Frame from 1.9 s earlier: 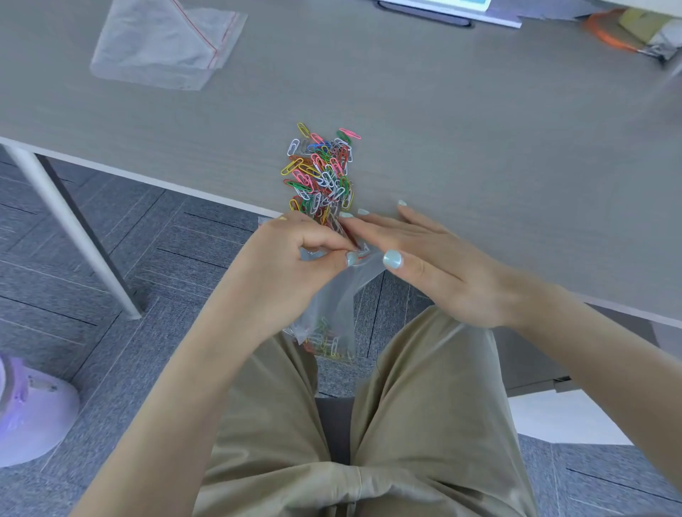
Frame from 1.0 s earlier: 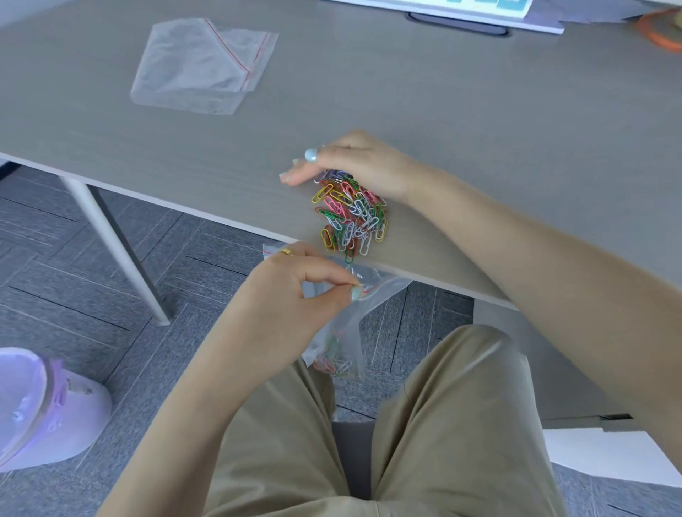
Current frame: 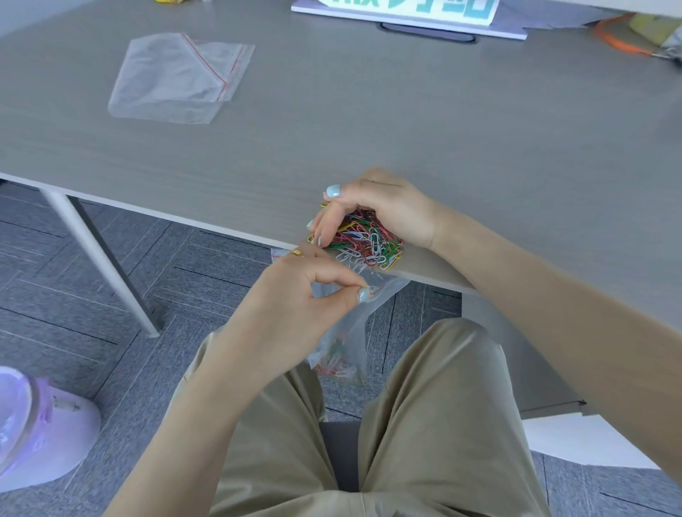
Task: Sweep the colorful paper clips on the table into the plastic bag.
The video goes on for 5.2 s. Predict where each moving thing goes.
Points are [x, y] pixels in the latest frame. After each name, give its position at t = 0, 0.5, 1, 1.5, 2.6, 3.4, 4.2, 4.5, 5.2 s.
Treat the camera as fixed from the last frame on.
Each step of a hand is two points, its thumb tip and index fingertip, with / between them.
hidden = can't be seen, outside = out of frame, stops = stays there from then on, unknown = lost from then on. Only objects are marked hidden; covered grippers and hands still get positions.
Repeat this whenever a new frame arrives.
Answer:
pile of colorful paper clips: [363, 239] [368, 242] [362, 241] [356, 235] [338, 241] [367, 265] [338, 390] [345, 380] [302, 366]
clear zip plastic bag: [346, 330] [351, 341] [359, 339] [355, 340] [340, 332] [346, 338] [349, 347] [354, 344] [319, 335]
left hand: [369, 288]/[381, 291] [381, 291]/[395, 293] [386, 292]/[400, 295] [382, 291]/[392, 298] [362, 284]/[374, 288] [376, 286]/[388, 293] [382, 289]/[396, 296] [386, 289]/[395, 291] [351, 278]/[360, 282]
right hand: [326, 200]/[326, 249] [361, 178]/[326, 200] [434, 264]/[395, 232] [419, 233]/[390, 206] [316, 204]/[292, 236] [362, 177]/[308, 187] [399, 292]/[359, 251] [339, 242]/[305, 233] [375, 233]/[342, 249]

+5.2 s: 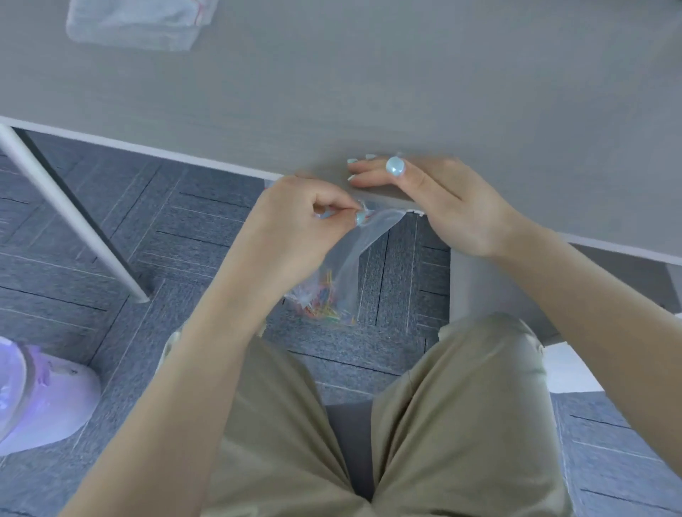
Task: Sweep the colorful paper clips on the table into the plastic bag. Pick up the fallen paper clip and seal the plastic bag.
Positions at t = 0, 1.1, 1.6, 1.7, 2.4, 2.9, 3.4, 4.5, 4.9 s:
pile of colorful paper clips: [317, 300] [262, 444] hidden hidden hidden hidden hidden hidden outside
clear zip plastic bag: [332, 269] [264, 403] [201, 369] [207, 365] [212, 361] [200, 361] [205, 356] [124, 361] outside
single paper clip: hidden hidden hidden hidden [268, 351] [268, 355] [202, 352] hidden hidden
left hand: [364, 209]/[372, 214] [270, 375]/[281, 379] [180, 371]/[185, 373] [187, 367]/[191, 367] [204, 358]/[209, 348] [196, 363]/[190, 358] [193, 354]/[197, 348] [74, 380]/[87, 368] outside
right hand: [389, 158]/[350, 182] [310, 371]/[304, 375] [210, 397]/[205, 401] [219, 385]/[212, 391] [262, 352]/[267, 345] [272, 353]/[270, 361] [203, 352]/[204, 352] [158, 331]/[140, 338] [85, 307]/[63, 295]

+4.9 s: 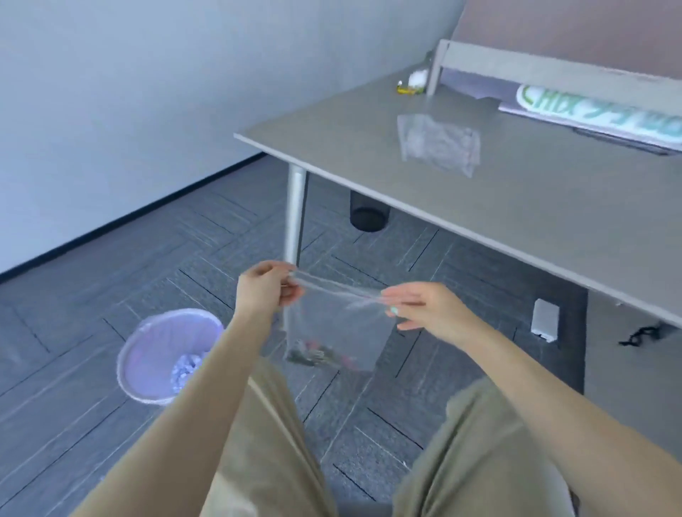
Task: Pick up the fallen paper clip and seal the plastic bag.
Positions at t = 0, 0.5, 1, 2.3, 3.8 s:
pile of colorful paper clips: [318, 355] [423, 228] [537, 142] [533, 161] [519, 153]
clear zip plastic bag: [334, 323] [465, 125] [569, 75] [482, 149] [484, 156]
left hand: [285, 276]/[296, 272] outside outside [530, 182]/[528, 180] [544, 170]/[537, 177]
right hand: [394, 308]/[381, 296] outside outside [538, 188]/[536, 184] [546, 186]/[541, 182]

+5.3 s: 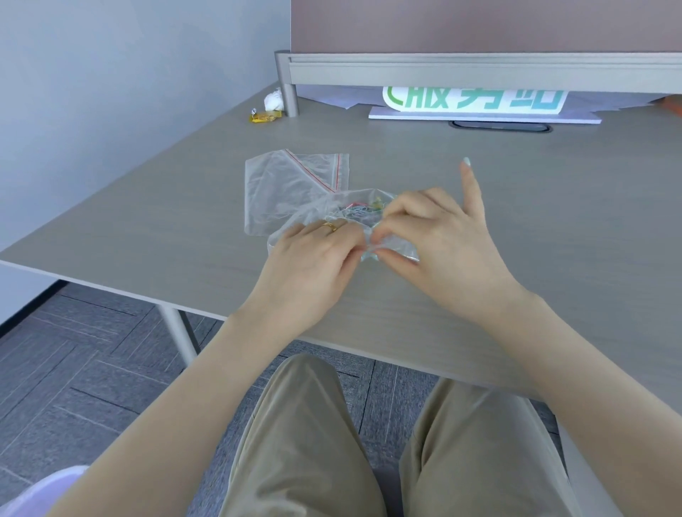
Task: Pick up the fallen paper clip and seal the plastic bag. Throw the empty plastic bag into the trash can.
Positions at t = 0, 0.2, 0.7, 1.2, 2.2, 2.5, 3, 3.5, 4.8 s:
pile of colorful paper clips: [363, 211] [362, 209] [367, 211] [354, 209] [372, 185] [413, 192] [414, 210] [414, 210] hidden
clear zip plastic bag: [352, 219] [354, 220] [355, 223] [337, 220] [394, 73] [427, 115] [409, 179] [409, 179] hidden
folded empty clear plastic bag: [291, 187] [291, 187] [291, 187] [291, 187] [291, 187] [291, 187] [291, 187] [267, 190] outside
left hand: [357, 248]/[350, 256] [347, 255]/[334, 259] [339, 260]/[332, 265] [287, 250]/[279, 258] [364, 98]/[367, 107] [387, 129]/[392, 124] [256, 185]/[236, 171] [261, 179]/[263, 184] outside
right hand: [379, 244]/[379, 236] [384, 233]/[387, 241] [368, 246]/[368, 254] [384, 225]/[384, 237] outside [455, 46]/[447, 48] [379, 129]/[372, 106] [278, 209]/[275, 200] outside

